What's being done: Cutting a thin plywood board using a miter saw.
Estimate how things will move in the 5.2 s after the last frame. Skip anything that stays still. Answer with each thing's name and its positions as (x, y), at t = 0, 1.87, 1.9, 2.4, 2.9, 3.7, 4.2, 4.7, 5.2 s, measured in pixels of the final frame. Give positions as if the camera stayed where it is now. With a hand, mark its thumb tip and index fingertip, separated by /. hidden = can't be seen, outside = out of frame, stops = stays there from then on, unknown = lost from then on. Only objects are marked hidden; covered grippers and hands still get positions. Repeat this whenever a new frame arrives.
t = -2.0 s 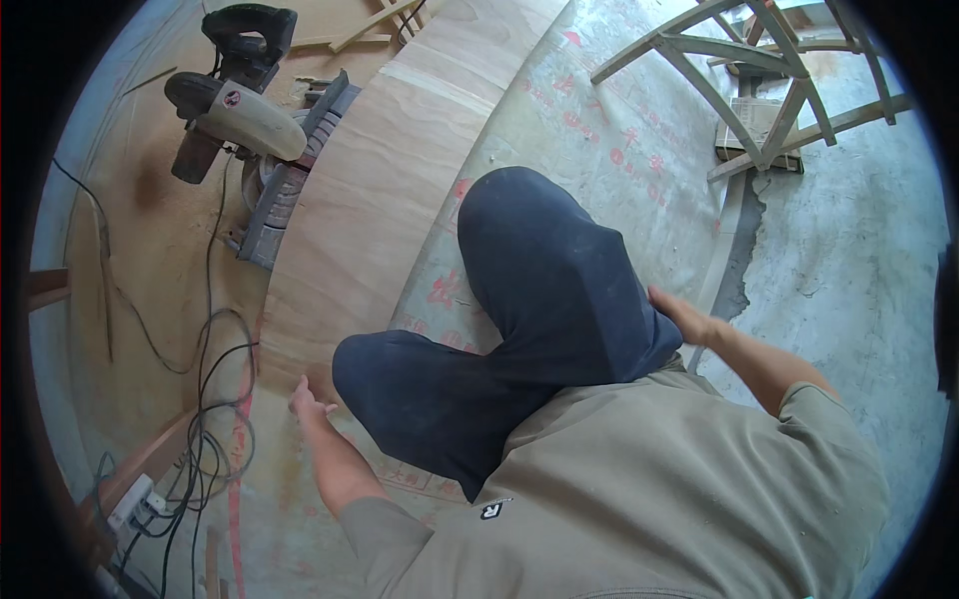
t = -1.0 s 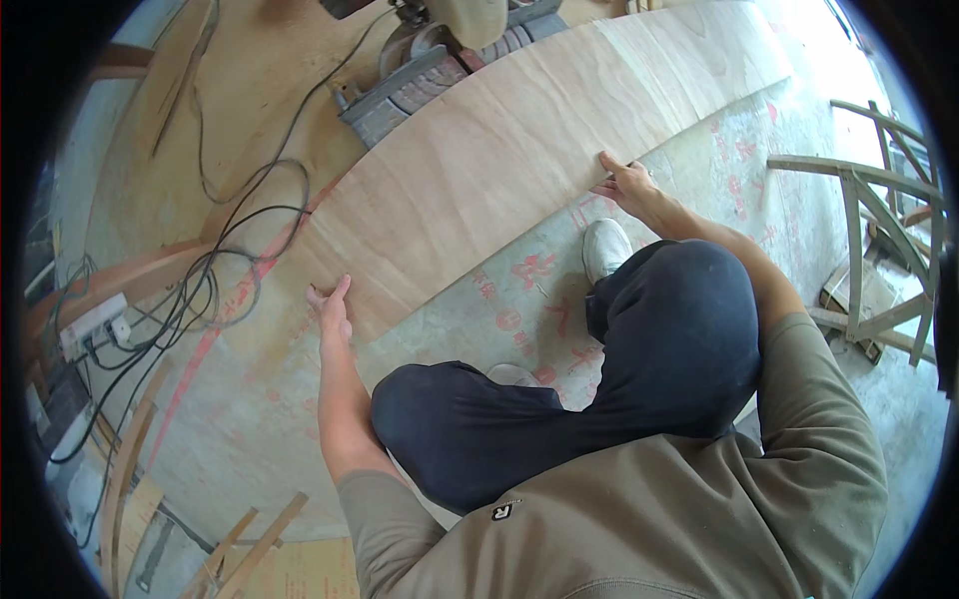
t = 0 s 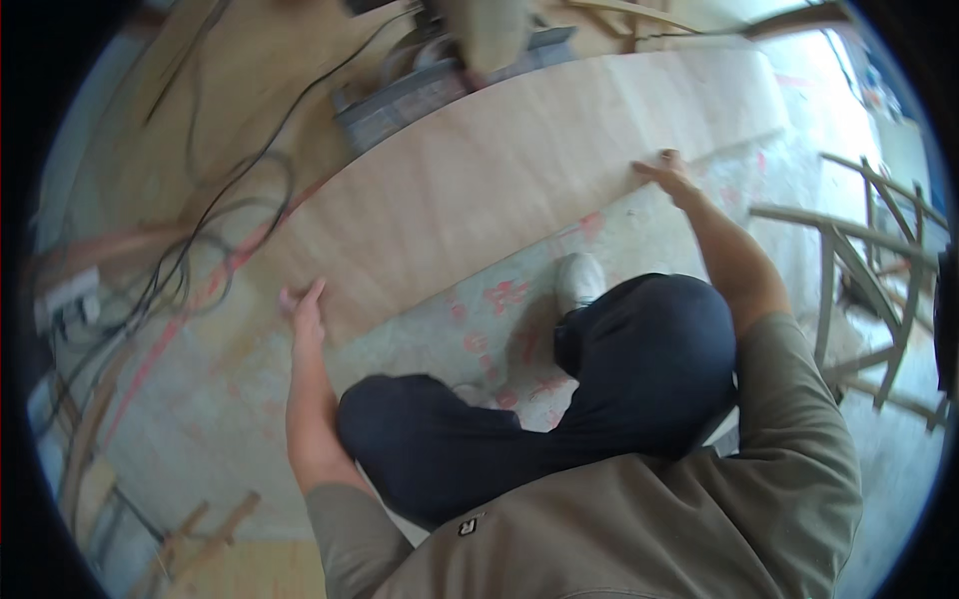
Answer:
long thin plywood board: (547, 142) (563, 134) (574, 138) (572, 132) (538, 140) (500, 138) stops
short plywood sheet with pale stripe: (457, 195) (430, 188) (441, 188) (439, 190) (423, 197) (373, 212) (366, 208) stops
left hand: (323, 278)/(290, 283) (300, 295)/(275, 289) (318, 290)/(288, 275) (476, 259)/(492, 210) (495, 291)/(476, 261) (435, 229)/(444, 227) (431, 223)/(438, 225) (448, 252)/(450, 274) (255, 349)/(253, 356)
right hand: (634, 164)/(664, 153) (577, 178)/(579, 195) (582, 180)/(584, 197) (578, 179)/(580, 195) (542, 196)/(547, 215) (478, 206)/(482, 220) (510, 240)/(516, 225) (514, 205)/(474, 182) (533, 216)/(482, 182)

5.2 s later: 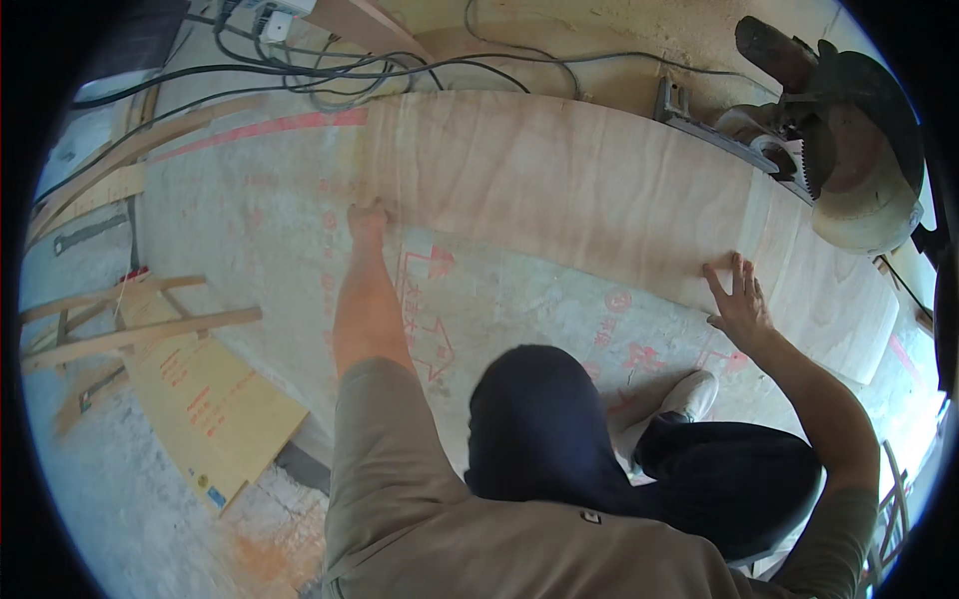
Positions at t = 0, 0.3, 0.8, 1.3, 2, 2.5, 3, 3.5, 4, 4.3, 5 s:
long thin plywood board: (719, 225) (719, 225) (719, 225) (719, 225) (719, 225) (719, 225) (719, 225) (734, 242) (736, 243) (729, 248) (730, 254)
short plywood sheet with pale stripe: (577, 187) (555, 177) (553, 185) (541, 173) (573, 184) (583, 179) (583, 179) (597, 186) (592, 185) (580, 183) (587, 188)
miter saw head with black handle: (854, 150) (854, 150) (854, 150) (854, 150) (854, 150) (854, 150) (854, 150) (854, 150) (841, 165) (834, 202) (819, 224)
left hand: (351, 204)/(342, 207) (375, 176)/(357, 177) (359, 177)/(343, 172) (356, 176)/(338, 172) (370, 149)/(346, 135) (499, 192)/(486, 179) (659, 272)/(655, 280) (664, 274)/(651, 275) (667, 275)/(651, 275) (674, 279)/(659, 277) (674, 280)/(664, 280)
right hand: (702, 318)/(697, 262) (716, 324)/(713, 268) (705, 321)/(702, 264) (700, 317)/(696, 264) (698, 319)/(698, 267) (699, 313)/(694, 264) (694, 292)/(686, 255) (763, 313)/(778, 276) unknown

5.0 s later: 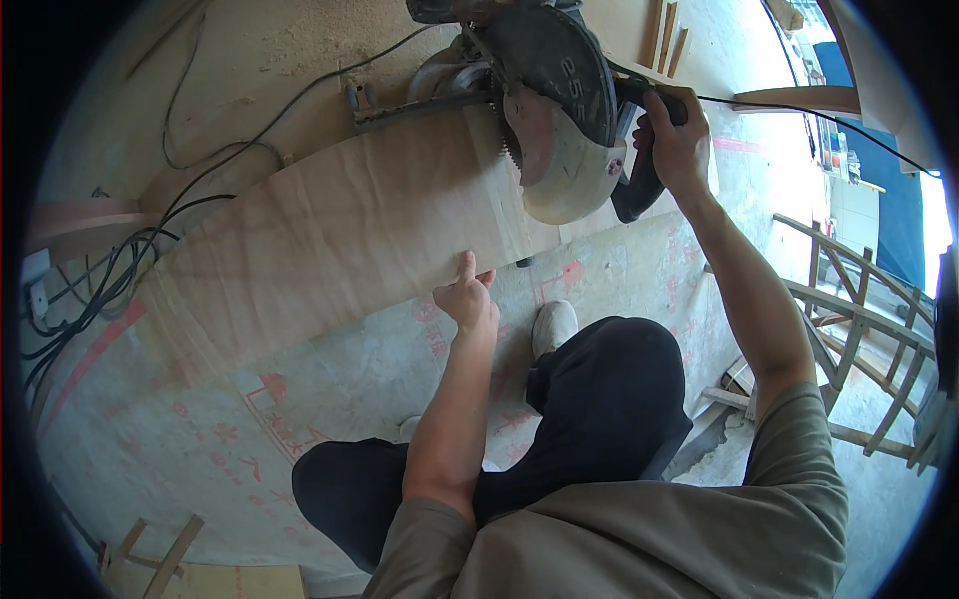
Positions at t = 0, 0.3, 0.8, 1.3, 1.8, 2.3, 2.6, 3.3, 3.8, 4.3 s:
short plywood sheet with pale stripe: (337, 240) (339, 240) (335, 243) (336, 243) (328, 246) (320, 255) (318, 258) (333, 250) (328, 252) (349, 237)
miter saw head with black handle: (562, 112) (570, 101) (562, 104) (557, 112) (551, 124) (545, 125) (544, 118) (568, 88) (550, 117) (577, 64)
right hand: (647, 95)/(650, 97) (706, 63)/(655, 64) (691, 76)/(651, 73) (686, 99)/(648, 93) (679, 120)/(644, 107) (668, 137)/(638, 118) (662, 139)/(635, 121) (689, 41)/(658, 56) (667, 126)/(636, 112) (682, 2)/outside

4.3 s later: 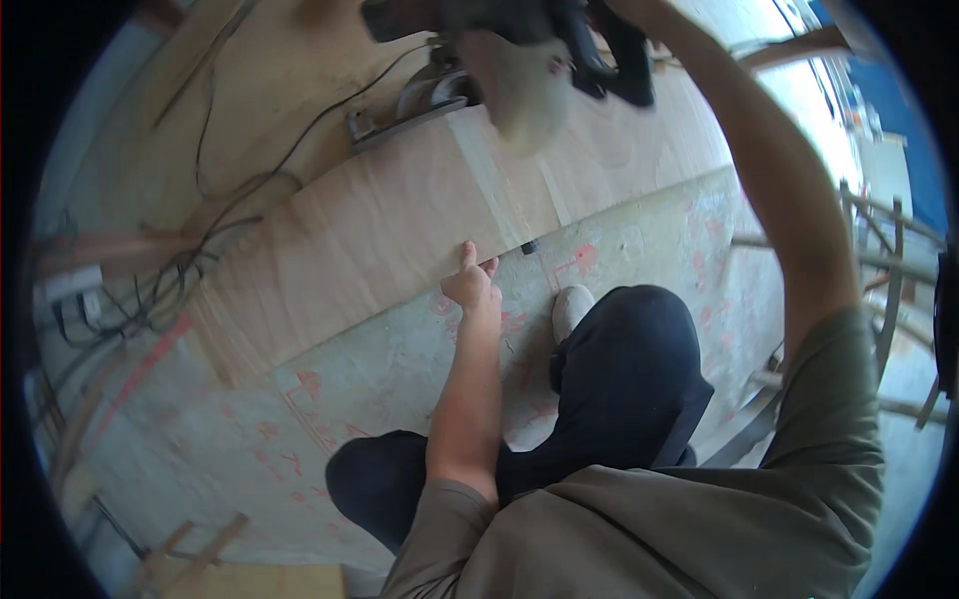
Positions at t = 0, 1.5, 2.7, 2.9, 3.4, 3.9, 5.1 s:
long thin plywood board: (506, 177) (484, 182) (484, 182) (478, 176) (527, 221) (507, 271) (495, 180)
short plywood sheet with pale stripe: (352, 240) (366, 237) (382, 391) stops
miter saw head with black handle: (517, 52) (489, 36) stops
left hand: (481, 237)/(476, 246) (437, 292)/(441, 248) (443, 312)/(435, 261) (403, 277)/(419, 234) (388, 343)/(404, 307) (370, 279)/(384, 247) (464, 251)/(462, 256)
right hand: outside (510, 242)/(499, 265) (574, 276)/(570, 280) (631, 182)/(616, 197) (728, 211)/(706, 196) (672, 233)/(645, 226) (701, 23)/(701, 18)

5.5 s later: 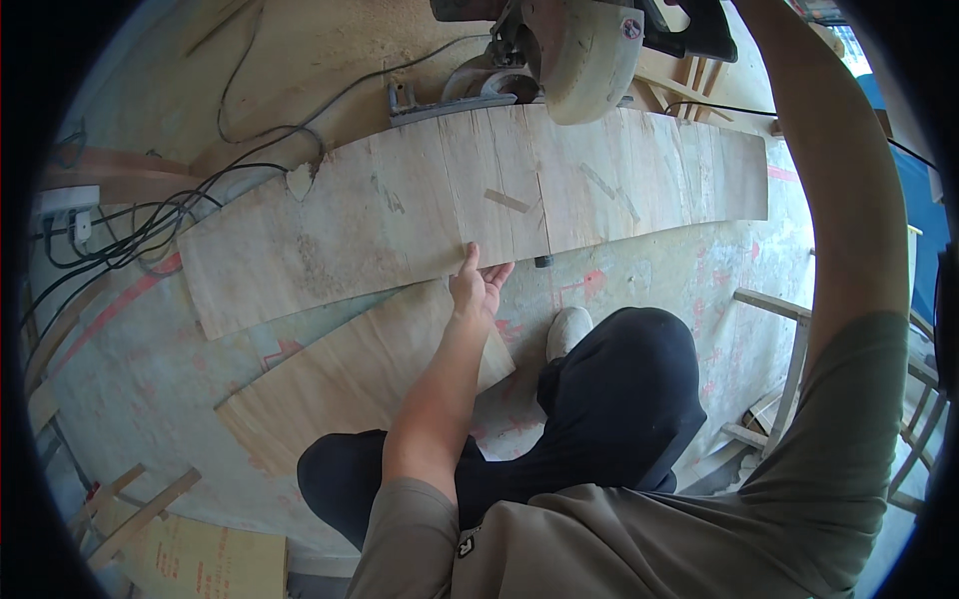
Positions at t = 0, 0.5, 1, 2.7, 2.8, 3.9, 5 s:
miter saw head with black handle: (581, 42) (583, 104) (579, 112) (580, 114) (581, 115) (579, 121) (577, 125)
right hand: outside (694, 66)/(677, 71) (707, 88)/(674, 85) (706, 97)/(673, 96) (707, 93)/(674, 93) (703, 100)/(672, 97) (701, 108)/(670, 103)

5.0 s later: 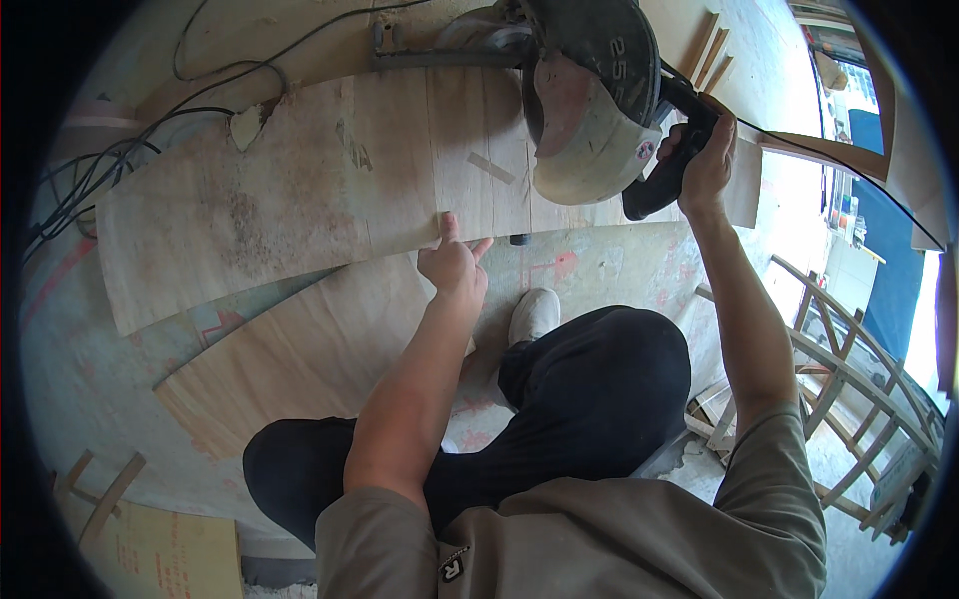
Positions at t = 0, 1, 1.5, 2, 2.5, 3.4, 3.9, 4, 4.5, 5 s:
long thin plywood board: (518, 154) (518, 153) (651, 171) (651, 171) (651, 171) (652, 166) (848, 285) (823, 345) (729, 248) (556, 137)
plywood piece with chipped edge and tape: hidden hidden (318, 188) (322, 185) (369, 198) (325, 337) (341, 346) (337, 331) (328, 346) (319, 369)
miter saw head with black handle: (592, 99) (588, 100) (584, 103) (644, 41) (635, 38) (635, 38) (635, 38) (635, 38) (635, 38) hidden
left hand: (447, 215)/(449, 222) (450, 215)/(447, 221) (450, 215)/(446, 221) (426, 234)/(432, 239) (395, 121)/(362, 83) (355, 281)/(326, 287) (352, 283)/(333, 272) (363, 276)/(342, 270) (355, 289)/(330, 294) (277, 310)/(281, 291)
right hand: (732, 115)/(693, 98) (721, 124)/(690, 105) (712, 135)/(681, 115) outside (681, 177)/(670, 175) (620, 229)/(628, 193) (848, 376)/(855, 366) (886, 440)/(903, 441) (863, 377)/(869, 365) (665, 264)/(666, 264)

